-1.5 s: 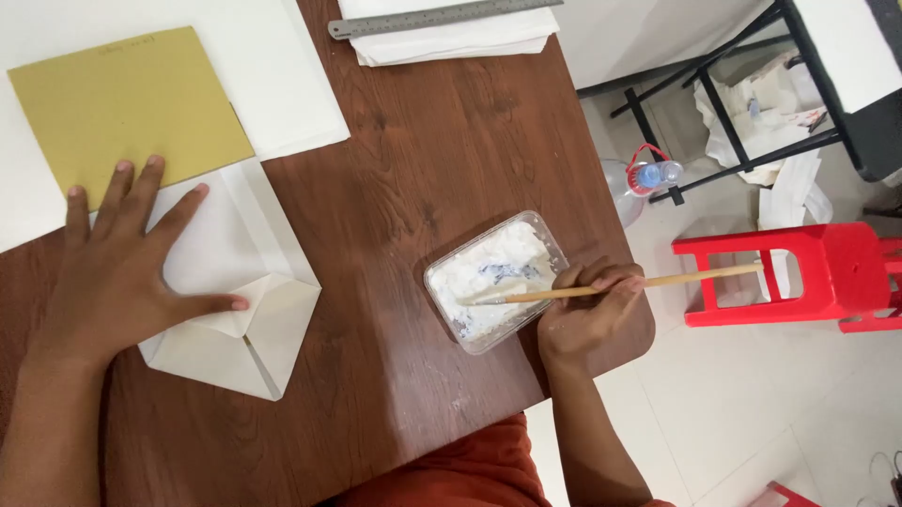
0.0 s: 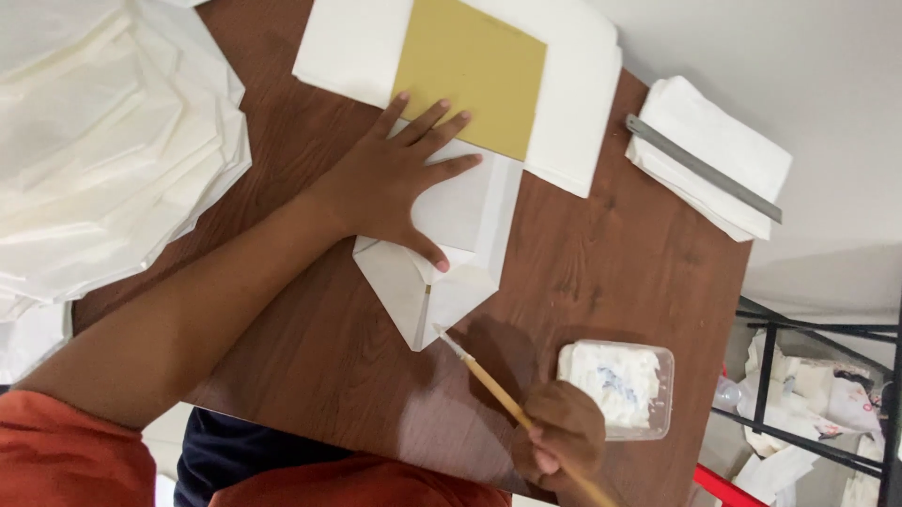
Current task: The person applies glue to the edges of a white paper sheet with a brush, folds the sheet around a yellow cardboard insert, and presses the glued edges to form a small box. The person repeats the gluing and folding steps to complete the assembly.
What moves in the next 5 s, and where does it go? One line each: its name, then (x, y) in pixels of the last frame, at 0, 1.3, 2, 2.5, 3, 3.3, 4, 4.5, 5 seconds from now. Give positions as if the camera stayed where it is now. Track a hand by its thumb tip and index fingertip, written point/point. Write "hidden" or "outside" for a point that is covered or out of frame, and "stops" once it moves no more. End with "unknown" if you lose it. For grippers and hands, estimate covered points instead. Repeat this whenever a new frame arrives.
wooden glue brush: (524, 420) (544, 406) (593, 385) (524, 414) (551, 425) (546, 410) (599, 395) (666, 400) (693, 415)
right hand: (526, 428)/(541, 446) (533, 399)/(528, 392) (573, 380)/(550, 377) (537, 428)/(531, 426) (542, 421)/(523, 412) (538, 414)/(522, 394) (587, 390)/(560, 382) (672, 393)/(645, 393) (724, 408)/(734, 400)

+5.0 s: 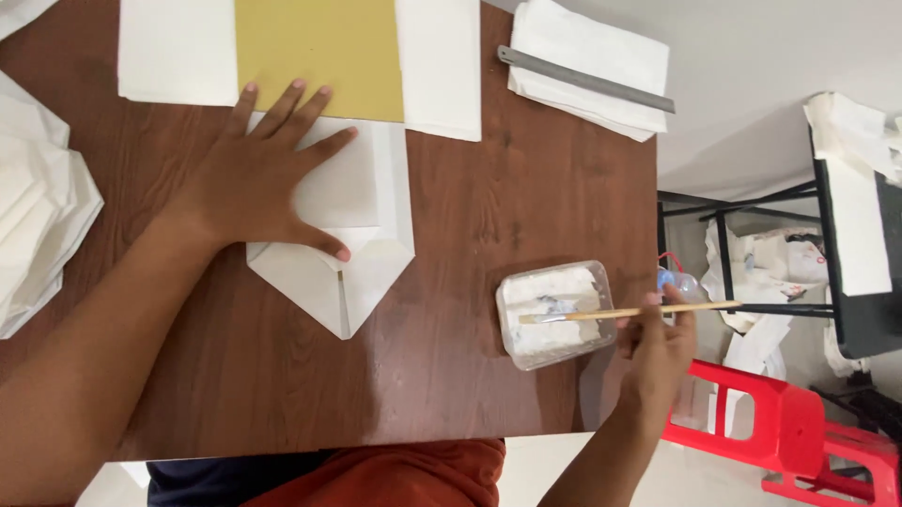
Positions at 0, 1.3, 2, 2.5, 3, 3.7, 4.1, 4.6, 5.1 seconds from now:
wooden glue brush: (630, 311) (610, 305) stops
folded white paper bag: (335, 214) (335, 214) (337, 211) (346, 235) (331, 244) (326, 238) (325, 234) (317, 229) (317, 228)
left hand: (347, 265)/(350, 128) (349, 272)/(359, 152) (326, 337)/(334, 283) (304, 313)/(318, 328) (301, 342)/(300, 345) (301, 316)/(295, 321) (312, 310)/(295, 323) (294, 308)/(294, 311) (300, 300)/(300, 300)
right hand: (654, 296)/(663, 286) (372, 326)/(354, 332) (374, 316)/(372, 317) (405, 343)/(396, 315) (374, 332)/(379, 330) (364, 308)/(372, 306) (363, 305)/(370, 309) (353, 301)/(359, 302) (350, 295)/(357, 299)

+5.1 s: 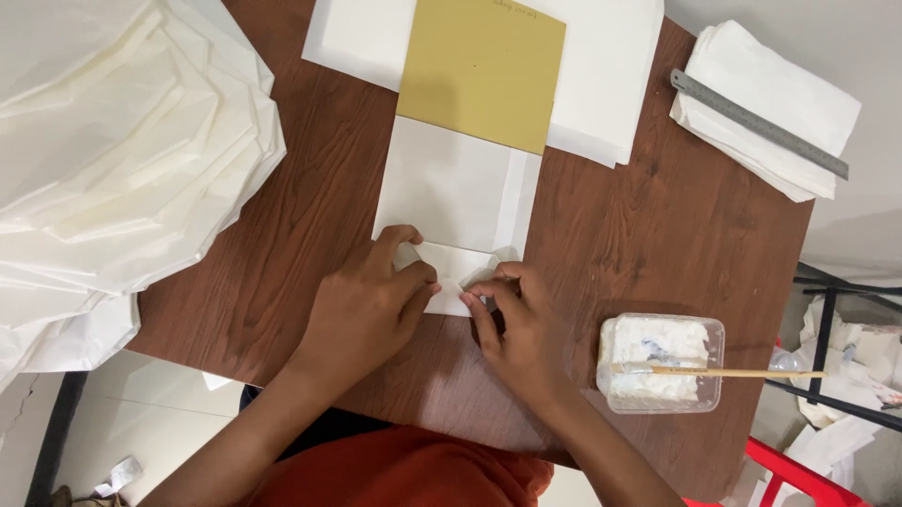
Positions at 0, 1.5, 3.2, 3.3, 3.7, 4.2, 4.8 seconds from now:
yellow cardboard template: (474, 115) (474, 115) (186, 324) (95, 379) outside outside outside
folded white paper bag: (455, 218) (452, 215) (375, 383) (319, 396) (191, 472) (272, 190) (85, 137)
left hand: (426, 285)/(425, 284) (415, 294)/(431, 246) (117, 388)/(141, 359) outside outside outside outside
right hand: (468, 290)/(474, 296) (453, 275)/(470, 243) (519, 420)/(513, 355) (458, 431)/(464, 376) (373, 450)/(412, 454) (348, 313)/(356, 336) (373, 455)/(331, 398)

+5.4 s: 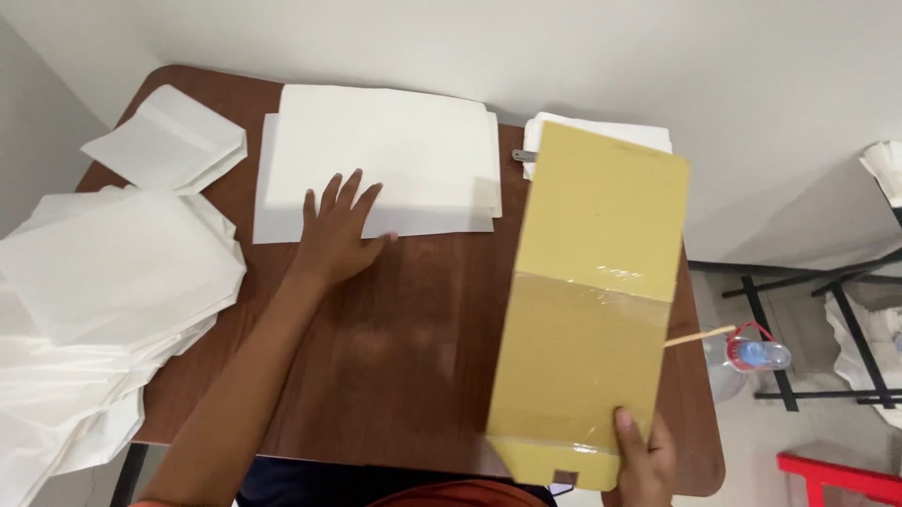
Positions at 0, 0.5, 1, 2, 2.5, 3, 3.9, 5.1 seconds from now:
yellow cardboard template: (592, 299) (640, 285) (480, 306) (411, 258) (417, 250) stops
folded white paper bag: (124, 268) (124, 268) (124, 268) (124, 268) (124, 268) (124, 268) (216, 250) (96, 257)
white paper sheet: (378, 183) (384, 279) (368, 355) (350, 343) stops
left hand: (391, 236)/(377, 192) (390, 343)/(394, 311) (367, 430)/(371, 393) (327, 370)/(326, 349) (326, 413)/(329, 393) (265, 485)/(288, 485) (217, 313)/(184, 273) (283, 411)/(264, 392)
right hand: (622, 413)/(622, 393) (650, 387)/(655, 361) (525, 396)/(559, 351) (429, 388)/(430, 343) (432, 392)/(432, 347) (429, 389)/(432, 338) (435, 393)/(438, 344) (432, 392)/(436, 347)

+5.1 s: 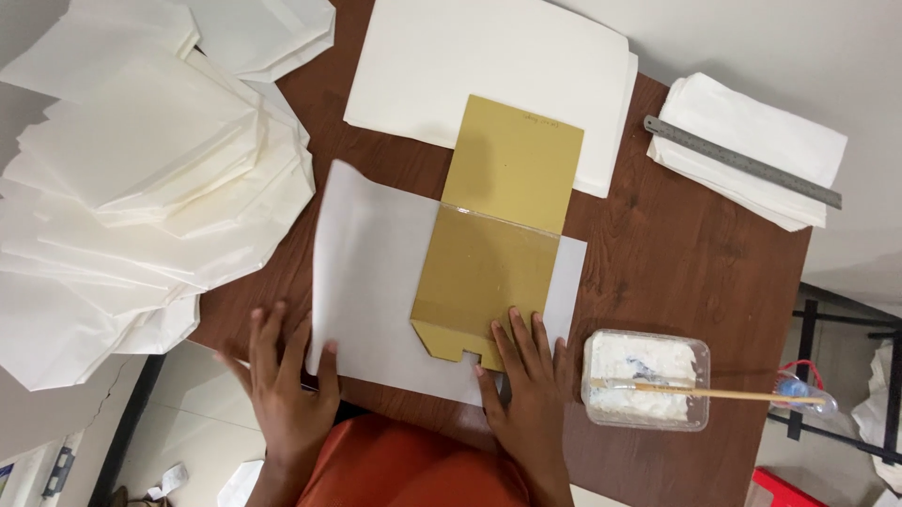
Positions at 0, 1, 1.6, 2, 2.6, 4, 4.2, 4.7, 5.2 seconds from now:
yellow cardboard template: (499, 232) (499, 232) (499, 232) (499, 232) (499, 232) (502, 195) stops
white paper sheet: (402, 289) (473, 310) (478, 314) (475, 310) (475, 309) (473, 305) (467, 305) stops
left hand: (330, 344)/(314, 321) (457, 391)/(472, 384) (470, 400)/(479, 396) (470, 397)/(482, 392) (484, 417)/(484, 384) (459, 336)/(486, 278) stops
right hand: (479, 367)/(495, 324) (524, 381)/(536, 325) (496, 363)/(541, 319) (503, 361)/(529, 325) (518, 363)/(518, 335) (573, 122)/(582, 107) (574, 130)/(573, 115) (578, 135)/(569, 121) (564, 141)/(564, 119)

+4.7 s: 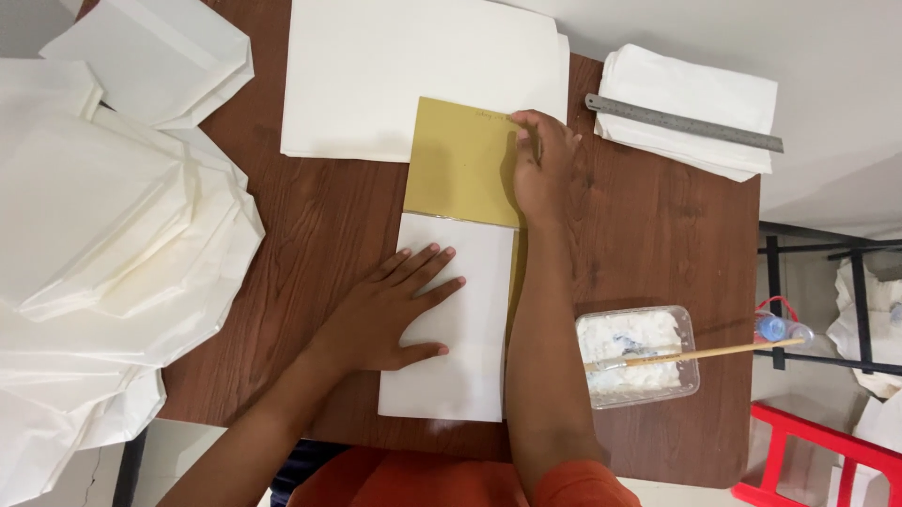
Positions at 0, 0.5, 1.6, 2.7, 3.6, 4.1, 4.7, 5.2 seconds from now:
clear plastic glue tub: (636, 356) (636, 356) (636, 356) (630, 336) (631, 319) stops
left hand: (448, 351)/(461, 283) (449, 350)/(462, 282) (427, 285)/(451, 266) (473, 320)/(468, 261) (474, 344)/(492, 262) (476, 275)/(485, 230) (478, 285)/(492, 236) (478, 296)/(491, 244)
right hand: (525, 129)/(513, 117) (512, 137)/(508, 116) (383, 449)/(366, 383) (607, 382)/(719, 357) (511, 420)/(539, 364) (514, 405)/(546, 377) (540, 370)/(549, 340) (505, 356)/(512, 361)

